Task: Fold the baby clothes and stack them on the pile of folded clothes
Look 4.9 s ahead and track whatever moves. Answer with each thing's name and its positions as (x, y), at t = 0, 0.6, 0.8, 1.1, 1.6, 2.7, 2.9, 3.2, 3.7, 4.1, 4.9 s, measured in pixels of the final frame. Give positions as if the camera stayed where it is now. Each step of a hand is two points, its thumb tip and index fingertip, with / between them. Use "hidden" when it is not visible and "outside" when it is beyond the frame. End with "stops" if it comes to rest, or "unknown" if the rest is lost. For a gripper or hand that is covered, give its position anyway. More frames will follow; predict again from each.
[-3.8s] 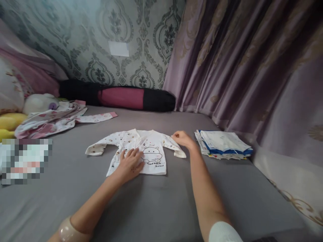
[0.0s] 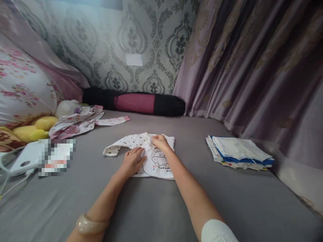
left hand: (145, 157)/(146, 150) (145, 158)/(146, 152) (143, 155)/(145, 150) (138, 150)/(139, 148) (131, 146)/(132, 145) (115, 140)/(112, 138) (116, 140)/(114, 138) (118, 138)/(116, 136) (112, 136)/(104, 132) (105, 135)/(95, 131) (138, 129)/(133, 125)
right hand: (152, 137)/(152, 140) (148, 145)/(149, 139) (148, 145)/(149, 139) (154, 143)/(157, 136) (158, 145)/(160, 139) (151, 140)/(151, 133) (138, 140)/(140, 134) (135, 141)/(139, 135) (134, 142)/(137, 135) (133, 143)/(135, 136) (164, 136)/(162, 136)

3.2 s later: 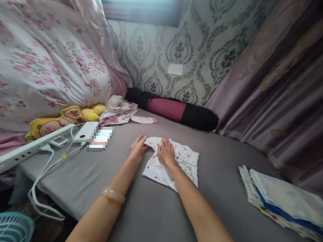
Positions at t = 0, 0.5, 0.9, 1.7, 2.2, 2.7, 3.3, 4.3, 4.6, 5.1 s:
left hand: (146, 137)/(144, 135) (142, 134)/(136, 128) (137, 131)/(130, 125) (166, 135)/(162, 129) (179, 143)/(178, 137) (176, 141)/(177, 139) (171, 153)/(172, 145) (171, 152)/(171, 145) (175, 156)/(177, 149) (175, 163)/(176, 153)
right hand: (159, 145)/(163, 140) (158, 145)/(162, 139) (157, 146)/(160, 139) (189, 149)/(187, 148) (189, 150)/(187, 150) (192, 150)/(188, 149) (175, 155)/(174, 148) (181, 156)/(183, 149) (178, 158)/(178, 149) (177, 165)/(177, 154)

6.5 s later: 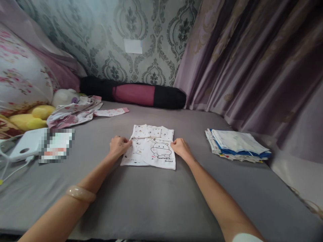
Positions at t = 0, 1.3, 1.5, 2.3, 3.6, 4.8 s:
white patterned baby shirt: (151, 146) (151, 145) (150, 145) (151, 142) (154, 141) (154, 137)
left hand: (130, 141)/(128, 144) (145, 166)/(147, 161) (146, 164)/(149, 164) (147, 160)/(148, 158) (149, 135)/(151, 135) (144, 126)/(141, 123)
right hand: (173, 144)/(173, 147) (155, 165)/(151, 160) (153, 166)/(151, 163) (157, 159)/(153, 159) (171, 137)/(171, 136) (172, 131)/(174, 132)

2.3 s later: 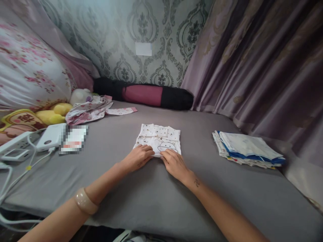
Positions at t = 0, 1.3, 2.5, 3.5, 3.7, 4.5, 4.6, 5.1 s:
left hand: (154, 157)/(155, 156) (156, 134)/(158, 134) (151, 125)/(149, 122) (140, 136)/(137, 139) (138, 137)/(136, 140) (157, 134)/(156, 129) (157, 134)/(156, 129) (155, 133)/(153, 128)
right hand: (163, 157)/(160, 158) (178, 137)/(178, 136) (178, 131)/(180, 133) (156, 134)/(157, 129) (156, 135)/(156, 129) (160, 136)/(160, 131) (160, 136)/(160, 130) (163, 135)/(164, 129)

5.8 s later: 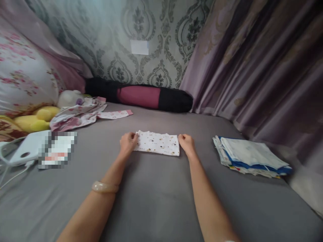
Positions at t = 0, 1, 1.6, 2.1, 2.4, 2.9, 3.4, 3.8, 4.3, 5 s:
white patterned baby shirt: (156, 143) (157, 142) (157, 142) (156, 143) (157, 143) (157, 144) (156, 142) (159, 134) (161, 135) (158, 147)
left hand: (138, 134)/(137, 136) (138, 134)/(138, 136) (151, 137)/(150, 132) (155, 141)/(154, 135) (150, 141)/(148, 134) (144, 135)/(147, 134) (145, 134)/(145, 132) (145, 126)/(147, 122) (141, 131)/(146, 130) (144, 148)/(147, 147)
right hand: (180, 136)/(178, 138) (179, 139)/(179, 140) (167, 139)/(168, 134) (161, 142)/(162, 135) (166, 143)/(170, 136) (172, 137)/(171, 136) (174, 141)/(172, 138) (179, 132)/(176, 130) (182, 137)/(176, 135) (176, 152)/(170, 151)

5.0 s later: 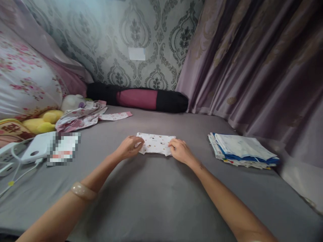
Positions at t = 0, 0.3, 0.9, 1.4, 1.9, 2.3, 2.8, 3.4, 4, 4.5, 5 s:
left hand: (142, 145)/(146, 144) (155, 141)/(157, 136) (155, 142)/(156, 136) (153, 142)/(153, 136) (151, 142)/(149, 136) (149, 141)/(147, 135) (148, 140)/(147, 134) (143, 138)/(141, 133) (150, 138)/(149, 131) (152, 142)/(151, 136) (154, 144)/(156, 138)
right hand: (172, 147)/(167, 147) (159, 142)/(158, 135) (157, 144)/(156, 136) (156, 144)/(154, 136) (158, 144)/(158, 137) (161, 142)/(162, 136) (164, 141)/(166, 135) (171, 140)/(174, 134) (163, 140)/(166, 133) (161, 142)/(164, 136) (156, 144)/(156, 137)

